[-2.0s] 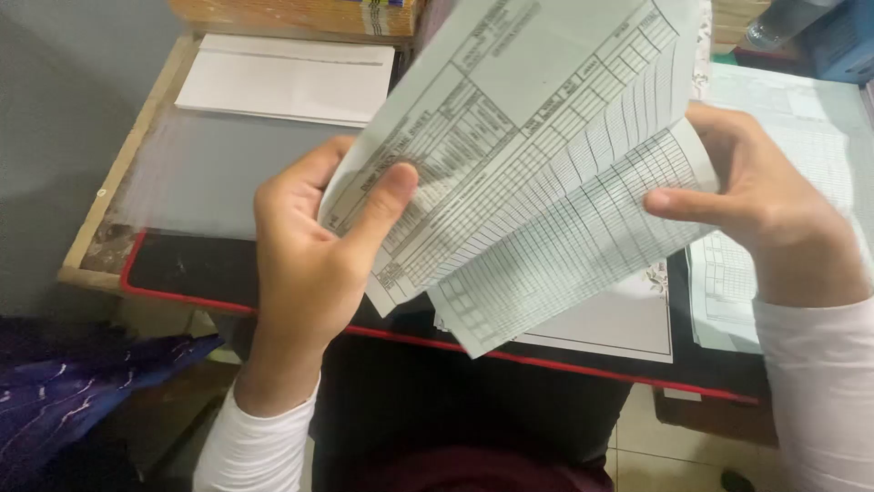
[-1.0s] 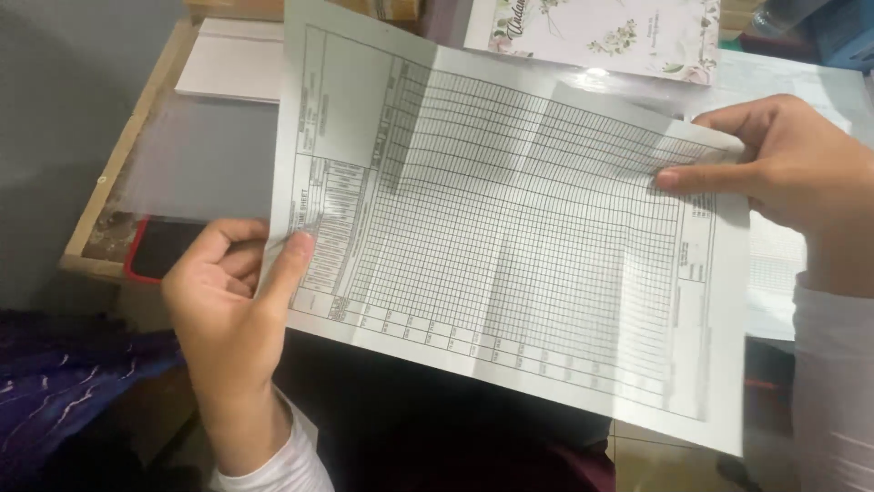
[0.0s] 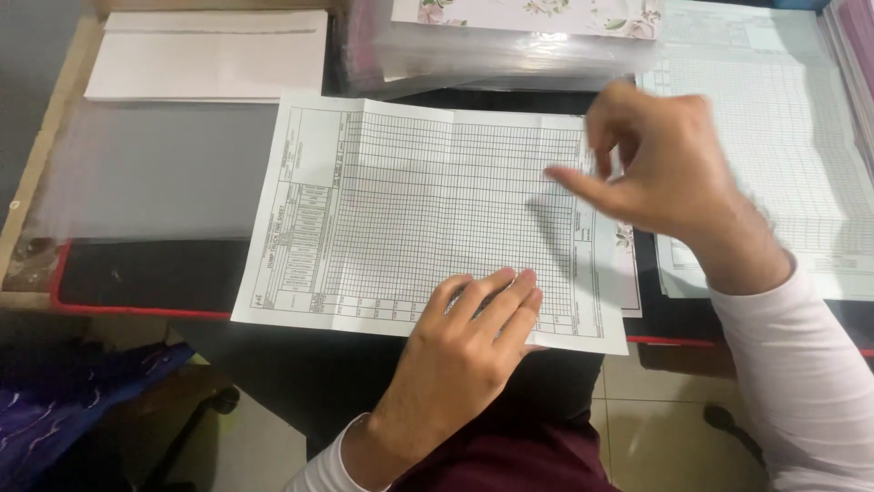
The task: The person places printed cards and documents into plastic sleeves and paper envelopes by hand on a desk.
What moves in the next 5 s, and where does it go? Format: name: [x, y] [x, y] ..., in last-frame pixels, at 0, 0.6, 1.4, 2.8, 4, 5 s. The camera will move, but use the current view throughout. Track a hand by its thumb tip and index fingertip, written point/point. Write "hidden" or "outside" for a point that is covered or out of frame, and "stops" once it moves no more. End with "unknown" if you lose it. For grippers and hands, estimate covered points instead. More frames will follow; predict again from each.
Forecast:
pale green printed form: [437, 219] [437, 215] [446, 220] [524, 223] [562, 226] [569, 233]
left hand: [529, 318]/[533, 294] [536, 325]/[534, 327] [528, 342]/[526, 346] [534, 323]/[528, 329] [525, 335]/[542, 312] [489, 329]/[489, 313]
right hand: [547, 175]/[598, 157] [519, 233]/[565, 204] [530, 125]/[572, 144] [523, 233]/[578, 204] [526, 199]/[558, 211] [471, 147]/[559, 153]

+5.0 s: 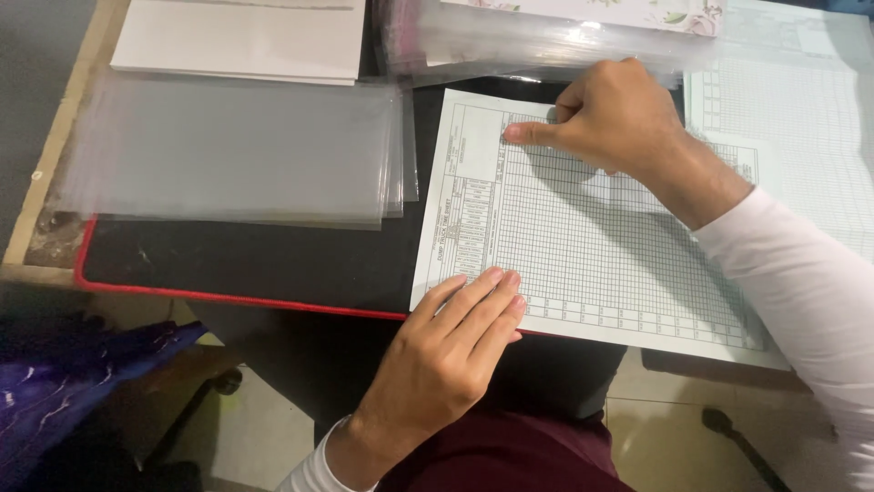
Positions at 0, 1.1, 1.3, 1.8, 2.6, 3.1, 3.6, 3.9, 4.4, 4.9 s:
pale green printed form: [601, 225] [575, 220] [574, 228] [535, 247] [692, 238] [844, 215] [827, 159] [840, 153] [833, 151] [833, 151]
left hand: [519, 318]/[520, 302] [497, 322]/[496, 313] [486, 327]/[488, 319] [445, 352]/[451, 347] [656, 284]/[653, 320] [826, 179]/[848, 177] unknown
right hand: [503, 135]/[595, 143] [582, 305]/[544, 220] [607, 275]/[584, 183] [668, 416]/[644, 254] [836, 340]/[848, 344] outside [814, 305]/[800, 269] [801, 258]/[780, 245] [809, 231]/[831, 193] [751, 209]/[779, 156]

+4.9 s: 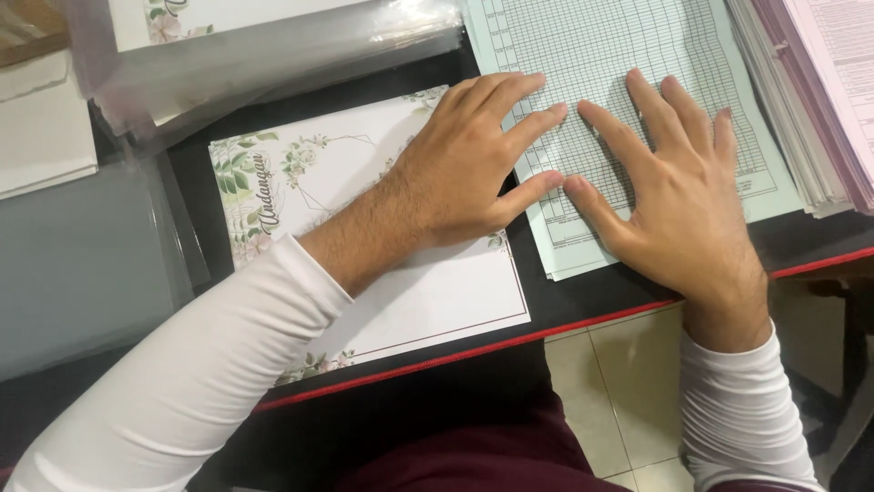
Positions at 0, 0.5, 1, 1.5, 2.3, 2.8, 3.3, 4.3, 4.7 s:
left hand: [560, 180]/[563, 109] [584, 90]/[610, 35] [618, 69]/outside unknown
right hand: [565, 184]/[584, 107] [566, 190]/[598, 98] [560, 220]/[593, 109] [578, 274]/[616, 170] [583, 302]/[632, 203] [590, 304]/[636, 225] [586, 303]/[632, 229] [541, 210]/[567, 128] [395, 193]/[378, 137]

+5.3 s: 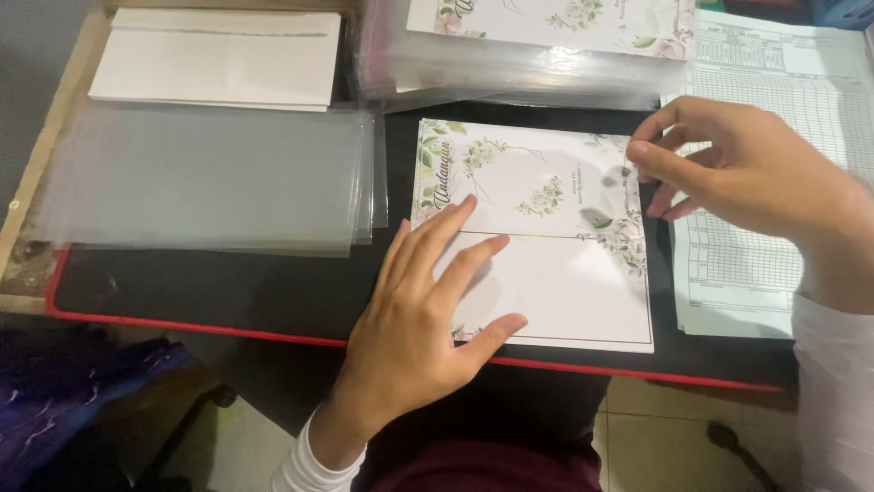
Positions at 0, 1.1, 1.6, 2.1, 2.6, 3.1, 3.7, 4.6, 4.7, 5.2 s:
folded floral invitation card: [563, 21] [563, 21] [563, 21] [563, 21] [563, 21] [563, 21] outside outside outside outside
clear plastic sleeve: [539, 25] [539, 25] [539, 25] [539, 25] [539, 25] [539, 25] outside outside outside outside
left hand: [523, 323]/[504, 243] [497, 313]/[481, 221] [493, 350]/[504, 239] [493, 338]/[505, 246] [520, 303]/[529, 170] [508, 114]/outside [487, 46]/[491, 13] [506, 77]/[496, 35] [504, 75]/[497, 37] [496, 21]/[486, 23]
right hand: [629, 149]/[635, 164] [622, 149]/[624, 158] [612, 147]/[616, 147] [608, 149]/[611, 147] [610, 163]/[609, 161] [594, 173]/[594, 168] [586, 170]/[584, 160] [609, 137]/[609, 113] [610, 136]/[607, 107] [614, 134]/[618, 127]

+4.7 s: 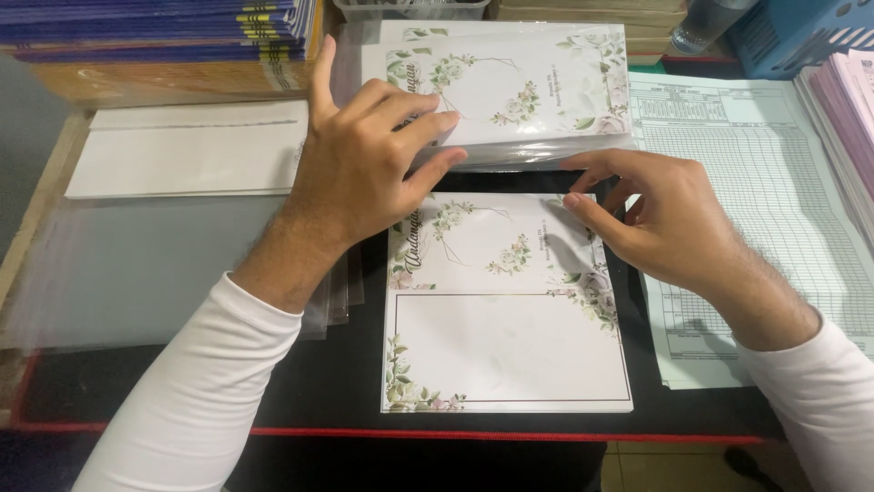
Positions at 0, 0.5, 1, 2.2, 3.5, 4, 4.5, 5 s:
folded floral invitation card: [508, 89] [505, 83] [510, 100] [595, 116] [576, 142] [518, 95] [319, 49] [448, 328]
white paper envelope: [374, 63] [369, 63] [372, 66] [566, 117] [552, 142] [497, 95] [299, 131] [427, 331]
clear plastic sleeve: [492, 90] [488, 86] [494, 101] [573, 117] [561, 143] [555, 103] [581, 82] [691, 154]
left hand: [464, 155]/[454, 124] [450, 112]/[441, 115] [448, 115]/[438, 118] [392, 101]/[392, 97] [446, 142]/[431, 153] [382, 73]/[381, 74] outside [335, 296]/[331, 269]
right hand: [571, 203]/[565, 177] [574, 202]/[578, 194] [598, 159]/[667, 139] [725, 86]/[733, 76] [704, 103]/[710, 88] [714, 89]/[713, 83] [742, 80]/[739, 74] [782, 49]/[783, 45]

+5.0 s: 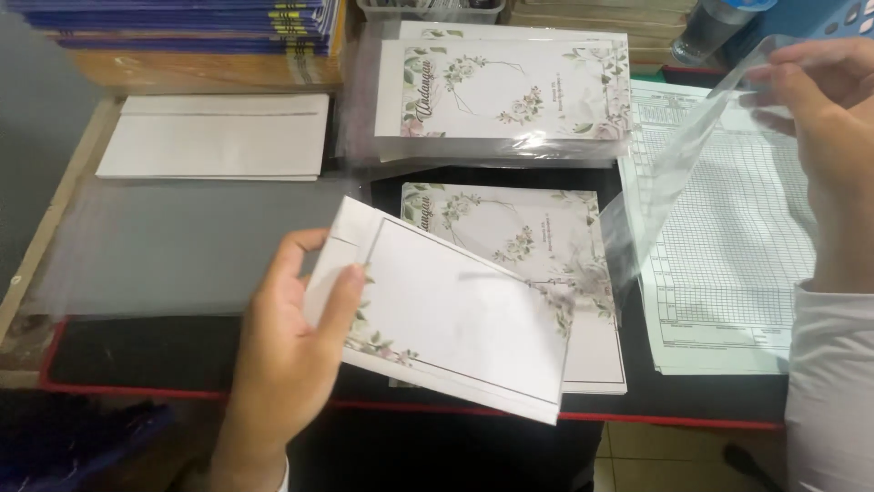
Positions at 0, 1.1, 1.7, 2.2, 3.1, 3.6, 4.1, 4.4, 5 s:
folded floral invitation card: [457, 312] [511, 382] [511, 382] [511, 382] [511, 382] [522, 387] [492, 364] [514, 336] [647, 256]
white paper envelope: [437, 314] [482, 393] [482, 393] [482, 393] [482, 393] [492, 390] [458, 364] [465, 348] [347, 331]
clear plastic sleeve: [690, 157] [555, 234] [211, 296] [170, 265] [174, 254] stops
left hand: [358, 272]/[353, 249] [398, 281]/[393, 278] [13, 260]/[35, 239] [23, 232]/[17, 200] [224, 294]/[210, 252] [448, 410]/[465, 404] [443, 403]/[454, 390] [399, 351]/[392, 345] [226, 343]/[260, 339]
right hand: [775, 63]/[776, 59] [701, 107]/[685, 83] [398, 310]/[363, 262] [307, 356]/[274, 308] [498, 312]/[508, 269] [491, 293]/[500, 288] [511, 309]/[501, 315] [524, 305]/[507, 321] [660, 215]/[653, 226]

